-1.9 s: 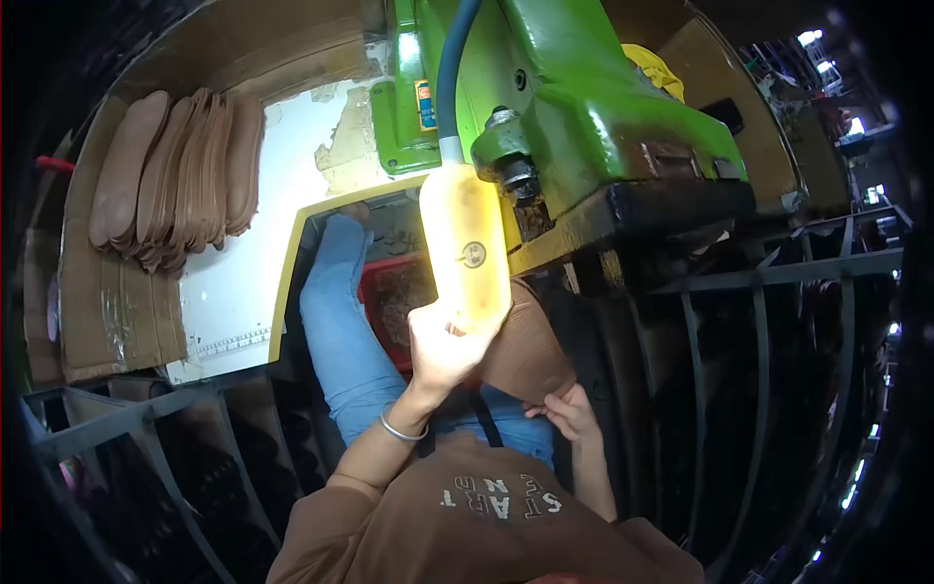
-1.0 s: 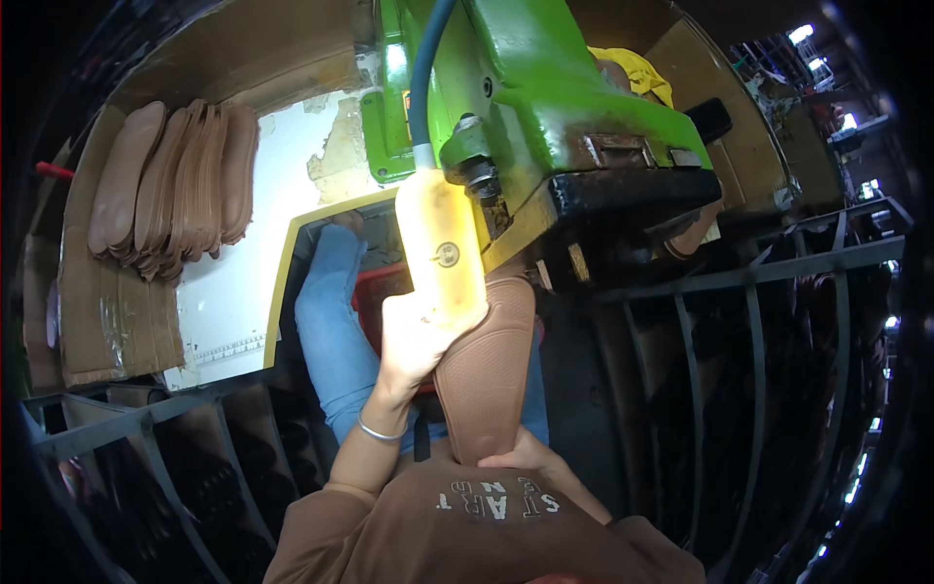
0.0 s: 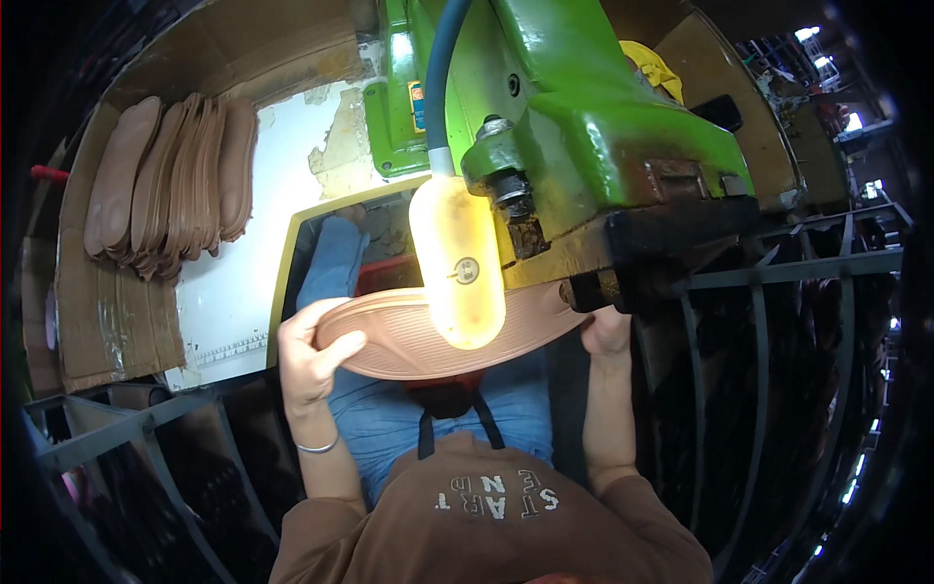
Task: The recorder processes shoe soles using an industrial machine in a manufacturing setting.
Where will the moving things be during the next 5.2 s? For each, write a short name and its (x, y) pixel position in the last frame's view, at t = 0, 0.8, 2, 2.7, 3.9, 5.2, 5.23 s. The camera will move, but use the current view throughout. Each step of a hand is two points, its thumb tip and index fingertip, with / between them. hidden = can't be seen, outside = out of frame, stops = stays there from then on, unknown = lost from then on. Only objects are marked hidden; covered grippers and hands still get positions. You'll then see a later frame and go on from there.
brown shoe sole: (435, 339) (495, 364) (771, 244) (713, 208) stops
brown shoe sole: (121, 172) (121, 172) (121, 172) (352, 333) (571, 325) (441, 333) (437, 337)
left hand: (360, 337)/(352, 305) (485, 401)/(475, 375) (164, 207)/(145, 218) (271, 389)/(231, 310) (507, 328)/(497, 292) (367, 340)/(355, 302) (355, 346)/(342, 307)
right hand: (579, 288)/(577, 255) (500, 323)/(511, 302) (759, 349)/(755, 334) (596, 293)/(634, 264) (659, 310)/(660, 297) (581, 276)/(589, 259) (570, 280)/(579, 262)

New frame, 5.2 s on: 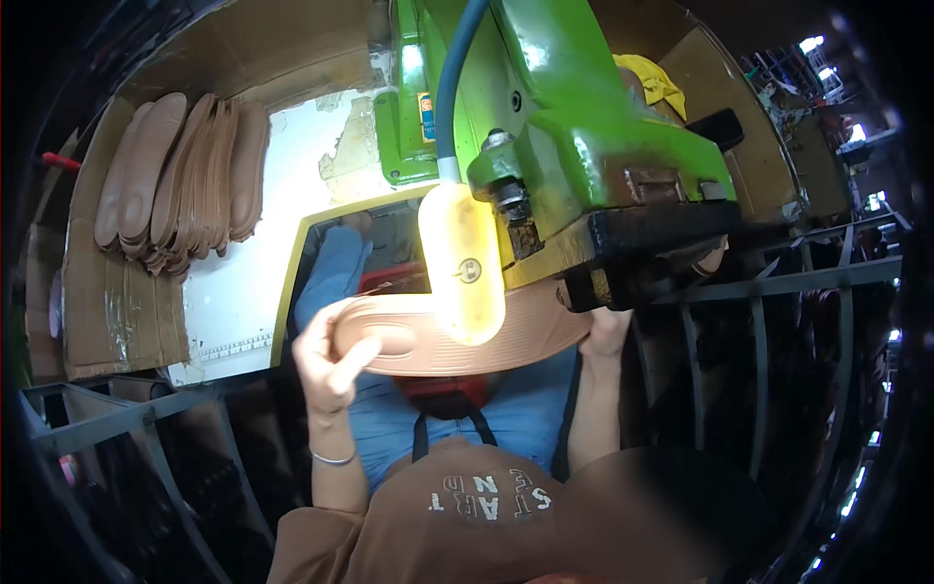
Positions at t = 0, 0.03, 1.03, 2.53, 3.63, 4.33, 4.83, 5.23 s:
brown shoe sole: (445, 336) (441, 339) (445, 377) (439, 346) (491, 362) (513, 363) (536, 367) (695, 221)
left hand: (373, 340)/(363, 303) (361, 345)/(350, 307) (374, 437)/(362, 406) (379, 347)/(370, 320) (488, 351)/(477, 309) (503, 349)/(492, 319) (515, 422)/(509, 368) (461, 340)/(469, 350)
right hand: (583, 283)/(591, 267) (572, 287)/(581, 270) (487, 305)/(495, 278) (569, 294)/(576, 278) (504, 314)/(549, 283) (524, 326)/(550, 311) (552, 325)/(564, 302) (742, 307)/(744, 285)

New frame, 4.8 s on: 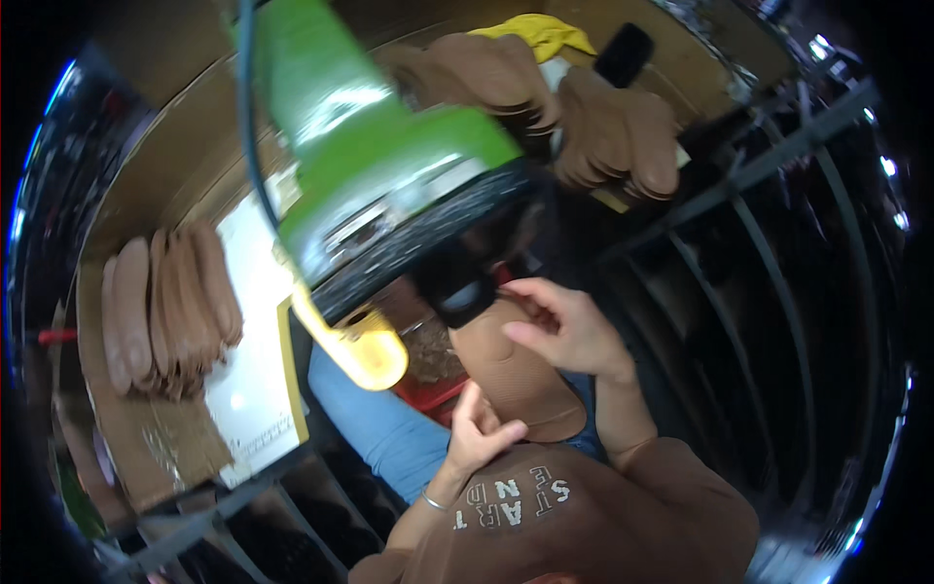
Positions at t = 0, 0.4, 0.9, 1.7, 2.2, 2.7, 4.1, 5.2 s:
brown shoe sole: (514, 368) (631, 155) (604, 113) hidden hidden hidden hidden hidden
brown shoe sole: (131, 307) (131, 307) (131, 307) (126, 318) (261, 419) (500, 368) (536, 322) (455, 389)
left hand: (521, 423)/(499, 373) (447, 363)/(460, 369) (216, 388)/(232, 381) (174, 339)/(154, 352) (293, 477)/(231, 462) (489, 331)/(486, 318) (474, 335)/(469, 326) (458, 358)/(444, 323)
right hand: (515, 323)/(520, 296) (716, 221)/(711, 198) (614, 152)/(593, 150) (624, 146)/(617, 151) (502, 314)/(484, 304) (507, 419)/(501, 391) (629, 284)/(634, 267) (459, 330)/(460, 295)

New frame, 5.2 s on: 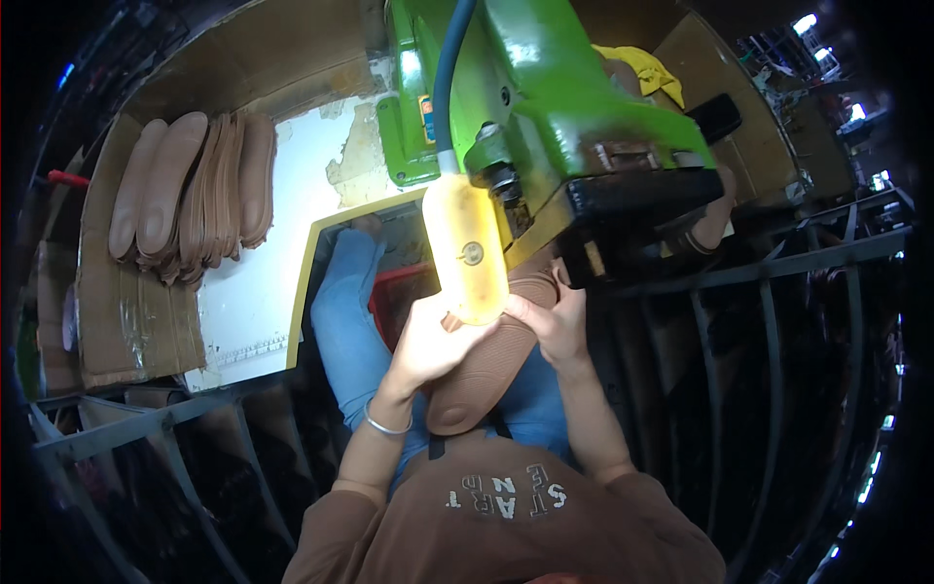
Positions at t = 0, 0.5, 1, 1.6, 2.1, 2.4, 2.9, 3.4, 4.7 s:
brown shoe sole: (489, 358) (544, 348) (557, 307) (432, 344) (521, 354) (500, 363) (489, 352) (728, 205) (725, 198)
brown shoe sole: (171, 181) (171, 181) (171, 181) (171, 181) (171, 181) (171, 181) (171, 181) (171, 181) (552, 357)
left hand: (492, 331)/(488, 293) (493, 333)/(482, 305) (476, 312)/(469, 287) (348, 385)/(333, 373) (503, 386)/(495, 351) (489, 341)/(480, 322) (441, 332)/(418, 303) (210, 218)/(190, 221) (520, 320)/(520, 297)
right hand: (506, 303)/(515, 272) (586, 426)/(587, 410) (652, 258)/(651, 247) (498, 303)/(512, 266) (519, 307)/(550, 276) (527, 298)/(555, 282) (547, 318)/(557, 295) (731, 231)/(750, 238) (598, 405)/(601, 371)

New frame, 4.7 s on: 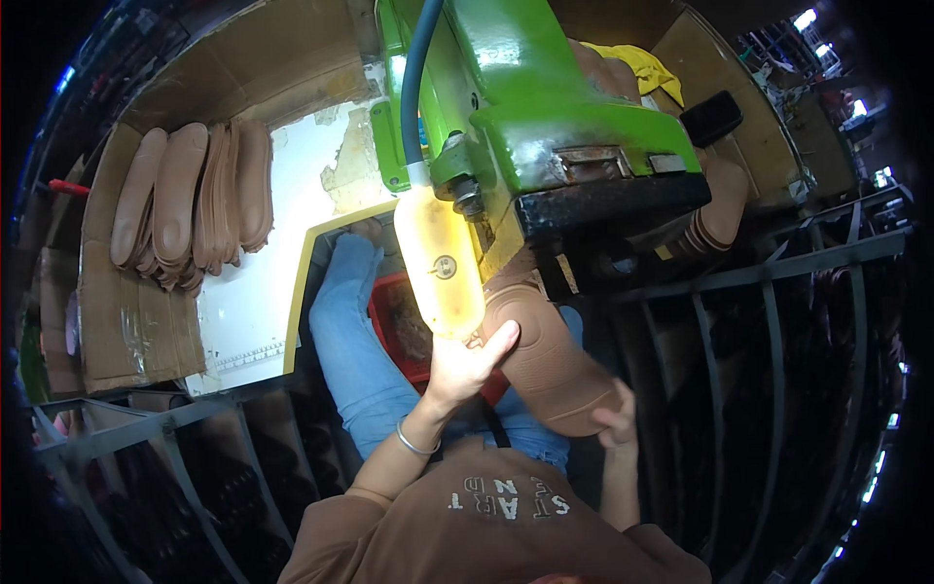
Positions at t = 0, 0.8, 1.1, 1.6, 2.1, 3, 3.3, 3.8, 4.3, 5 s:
brown shoe sole: (549, 362) (440, 342) (427, 368) (498, 370) (490, 368) (546, 356) (528, 332) (536, 324) (528, 328) (471, 371)
left hand: (511, 327)/(511, 304) (369, 344)/(367, 319) (347, 405)/(343, 383) (500, 319)/(493, 306) (486, 334)/(478, 321) (486, 334)/(482, 329) (453, 351)/(441, 316) (477, 331)/(464, 310) (457, 330)/(443, 307) (447, 423)/(440, 404)
right hand: (595, 411)/(598, 377) (568, 284)/(580, 247) (496, 304)/(499, 274) (499, 376)/(511, 337) (476, 449)/(471, 417) (613, 399)/(611, 389) (625, 294)/(625, 283) (637, 304)/(634, 290) (631, 274)/(628, 265) (474, 318)/(496, 261)

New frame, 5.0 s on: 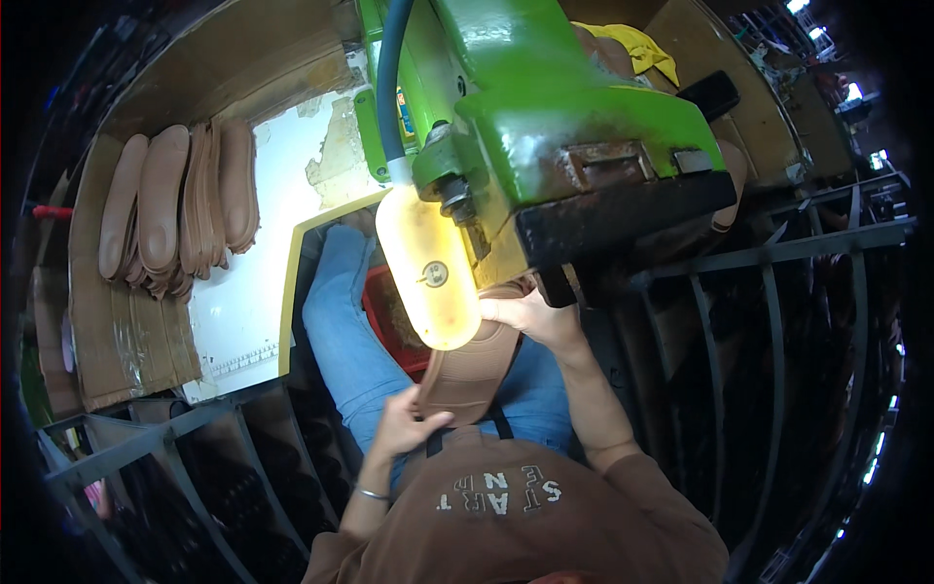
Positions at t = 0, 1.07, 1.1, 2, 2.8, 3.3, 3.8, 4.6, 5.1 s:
brown shoe sole: (470, 365) (730, 184) (730, 184) (730, 184) (730, 184) (730, 184) (730, 184) (730, 184) hidden
brown shoe sole: (162, 196) (164, 174) (162, 182) (437, 391) (543, 356) (518, 319) (440, 361) (539, 356) (542, 321)
left hand: (447, 415)/(440, 396) (205, 224)/(178, 235) (200, 231)/(173, 243) (381, 390)/(361, 332) (507, 321)/(498, 294) (450, 333)/(439, 302) (368, 404)/(367, 375) (485, 342)/(470, 308) (476, 328)/(463, 294)
right hand: (471, 310)/(492, 250) (651, 240)/(657, 224) (640, 245)/(646, 229) (531, 378)/(517, 344) (589, 408)/(588, 377) (628, 272)/(634, 254) (527, 305)/(526, 270) (593, 412)/(596, 393) (657, 252)/(650, 240)

